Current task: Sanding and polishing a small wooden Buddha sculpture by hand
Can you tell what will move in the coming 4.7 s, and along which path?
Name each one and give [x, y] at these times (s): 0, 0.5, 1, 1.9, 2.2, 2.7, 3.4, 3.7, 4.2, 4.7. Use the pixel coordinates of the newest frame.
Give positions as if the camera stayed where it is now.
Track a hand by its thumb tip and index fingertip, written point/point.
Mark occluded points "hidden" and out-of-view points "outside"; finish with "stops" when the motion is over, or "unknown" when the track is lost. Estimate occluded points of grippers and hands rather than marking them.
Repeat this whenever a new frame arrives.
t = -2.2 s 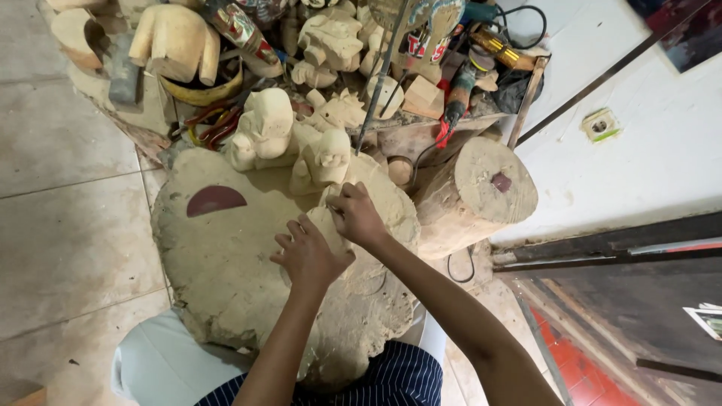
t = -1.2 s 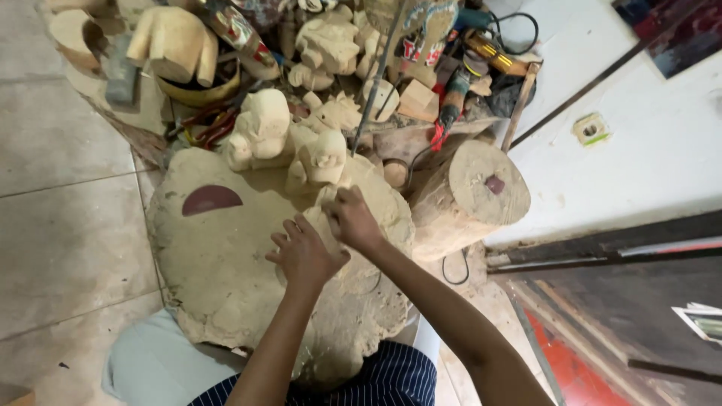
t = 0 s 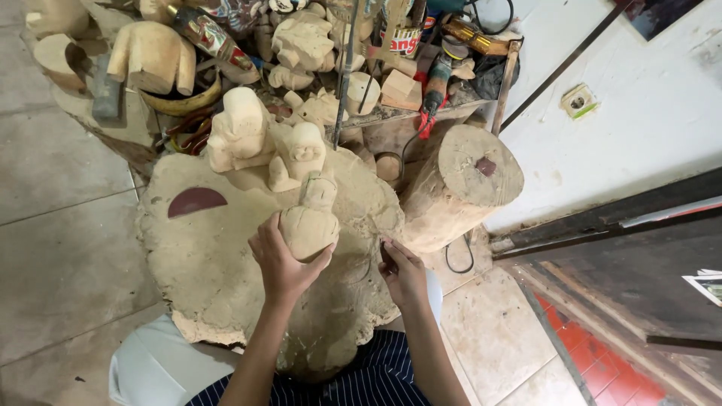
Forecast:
small wooden Buddha sculpture with cracked head: [310, 221] [313, 231] [312, 238] [312, 236] [318, 232] [319, 228] [321, 231] stops
folded maroon sandpaper piece: [387, 254] [397, 263] [372, 264] [364, 271] [362, 248] [339, 224] [337, 220] [331, 219] [329, 221] [323, 205]
left hand: [330, 250]/[281, 213] [336, 256]/[285, 227] [323, 255]/[297, 224] [319, 267]/[287, 197] [347, 259]/[325, 194] [340, 239]/[321, 204] [341, 248]/[316, 209] stops
right hand: [387, 244]/[387, 239] [397, 253]/[397, 248] [377, 252]/[375, 248] [368, 257]/[364, 248] [370, 237]/[368, 229] [342, 232]/[340, 213] [344, 245]/[339, 217] [341, 244]/[336, 215] [344, 243]/[333, 220] [343, 221]/[326, 201]

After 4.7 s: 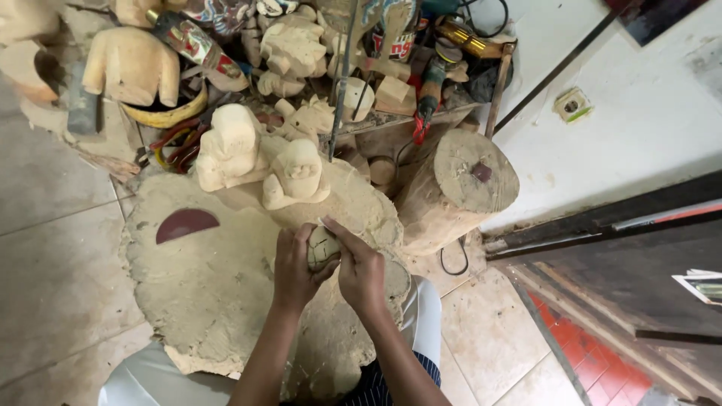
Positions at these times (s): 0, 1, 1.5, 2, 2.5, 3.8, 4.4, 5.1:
folded maroon sandpaper piece: [324, 224] [333, 242] [329, 223] [333, 232] [338, 240] [333, 218] [337, 242] [334, 226]
right hand: [345, 240]/[327, 220] [353, 260]/[335, 242] [348, 237]/[330, 216] [353, 250]/[336, 231] [356, 257]/[339, 236] [351, 236]/[335, 216] [357, 260]/[342, 241] [353, 244]/[339, 226]

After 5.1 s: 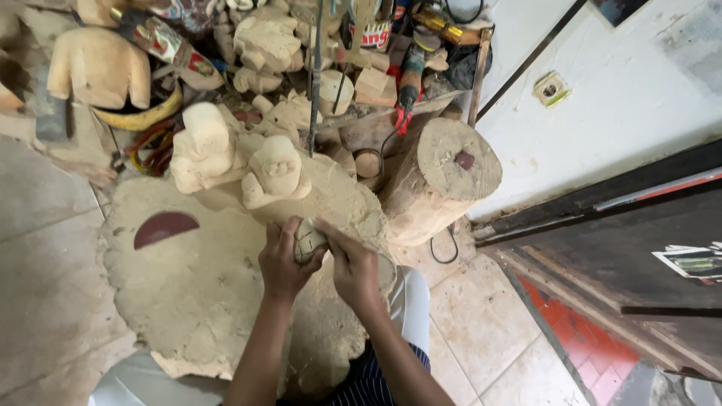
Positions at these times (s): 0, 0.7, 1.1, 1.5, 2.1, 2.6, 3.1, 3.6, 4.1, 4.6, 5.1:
small wooden Buddha sculpture with cracked head: [309, 242] [311, 242] [310, 241] [309, 238] [309, 240] [314, 241] [283, 241] [285, 242] [286, 239] [289, 237] [290, 243]
folded maroon sandpaper piece: [315, 223] [314, 220] [313, 219] [310, 214] [320, 234] [360, 207] [358, 252] [345, 249] [300, 231] [300, 244] [337, 257]
left hand: [327, 248]/[301, 217] [328, 245]/[299, 217] [327, 248]/[301, 216] [326, 246]/[299, 216] [327, 245]/[297, 214] [322, 244]/[305, 214] [307, 236]/[268, 226] [276, 203]/[294, 214] [263, 222]/[288, 221] [275, 226]/[286, 220] [269, 224]/[286, 223]
right hand: [336, 240]/[320, 223] [332, 243]/[319, 217] [331, 236]/[317, 219] [333, 234]/[317, 217] [337, 257]/[325, 234] [374, 204]/[373, 189] [367, 247]/[361, 233] [355, 244]/[350, 231] [315, 253]/[303, 231] [319, 271]/[302, 245] [347, 250]/[340, 237]

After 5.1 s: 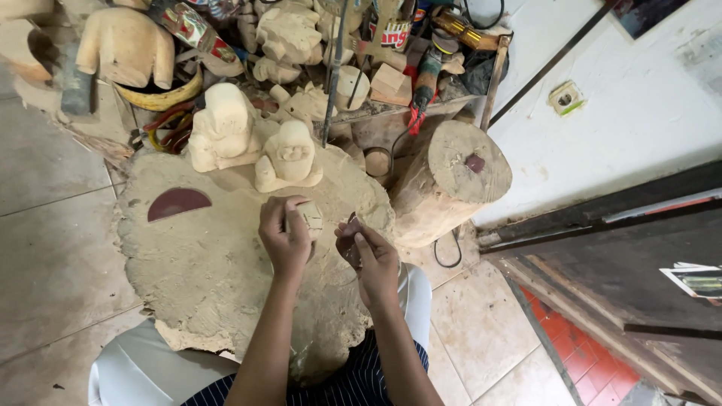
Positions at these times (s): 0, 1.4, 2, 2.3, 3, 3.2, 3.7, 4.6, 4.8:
small wooden Buddha sculpture with cracked head: [308, 222] [305, 215] [302, 217] [310, 217] [316, 219] [316, 222] [317, 223] [327, 224] [324, 217]
folded maroon sandpaper piece: [351, 240] [354, 242] [350, 231] [326, 187] [323, 187] [327, 195] [338, 211] [361, 219] [361, 221]
left hand: [289, 202]/[305, 203] [326, 231]/[298, 185] [295, 186]/[282, 180] [309, 189]/[291, 179] [323, 207]/[305, 184] [323, 204]/[306, 183] [319, 208]/[305, 183] [344, 242]/[320, 214] [333, 235]/[307, 206]
right hand: [361, 235]/[355, 222] [353, 244]/[359, 240] [355, 235]/[353, 227] [334, 199]/[326, 180] [340, 208]/[327, 186] [342, 219]/[328, 198] [344, 230]/[341, 208] [364, 227]/[365, 214] [368, 229]/[368, 217]

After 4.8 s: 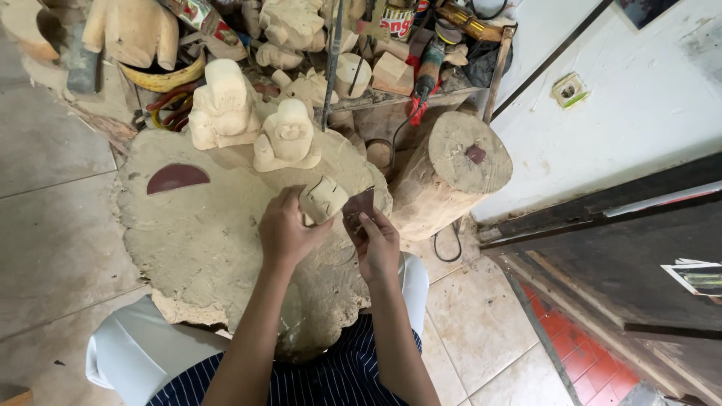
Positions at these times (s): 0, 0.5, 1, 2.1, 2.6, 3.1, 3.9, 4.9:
small wooden Buddha sculpture with cracked head: [323, 202] [322, 205] [306, 203] [308, 234] [306, 235] [312, 238] [320, 220] [328, 219]
folded maroon sandpaper piece: [359, 208] [355, 200] [333, 192] [338, 216] [336, 211] [332, 201] [332, 198] [337, 198]
left hand: [332, 220]/[306, 191] [324, 222]/[310, 186] [318, 220]/[291, 191] [296, 195]/[288, 186] [285, 180]/[275, 192] [296, 186]/[301, 196] [302, 178]/[308, 178] [321, 194]/[321, 191]
right hand: [366, 215]/[366, 204] [359, 207]/[360, 193] [344, 211]/[333, 192] [343, 229]/[340, 215] [343, 219]/[341, 205] [340, 214]/[336, 198] [345, 222]/[336, 196] [348, 219]/[344, 196]

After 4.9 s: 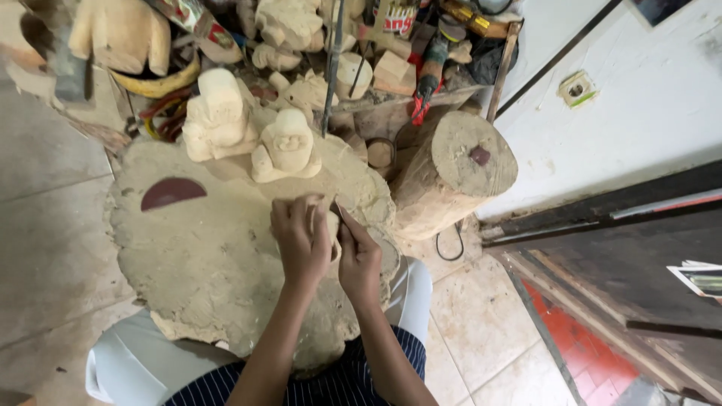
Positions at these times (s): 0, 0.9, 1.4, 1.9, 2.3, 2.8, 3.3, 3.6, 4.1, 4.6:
left hand: [320, 208]/[320, 204] [308, 207]/[323, 210] [309, 209]/[321, 211] [308, 209]/[317, 211] [309, 213]/[315, 211] [308, 215]/[315, 215] [308, 214]/[314, 213] [308, 210]/[313, 209] [306, 216]/[313, 215] [305, 215]/[315, 213]
right hand: [348, 232]/[344, 209] [348, 239]/[344, 214] [347, 243]/[342, 219] [345, 237]/[338, 214] [339, 239]/[337, 216] [341, 238]/[340, 219] [347, 244]/[334, 225] [337, 239]/[329, 225] [340, 240]/[331, 226] [343, 238]/[328, 235]

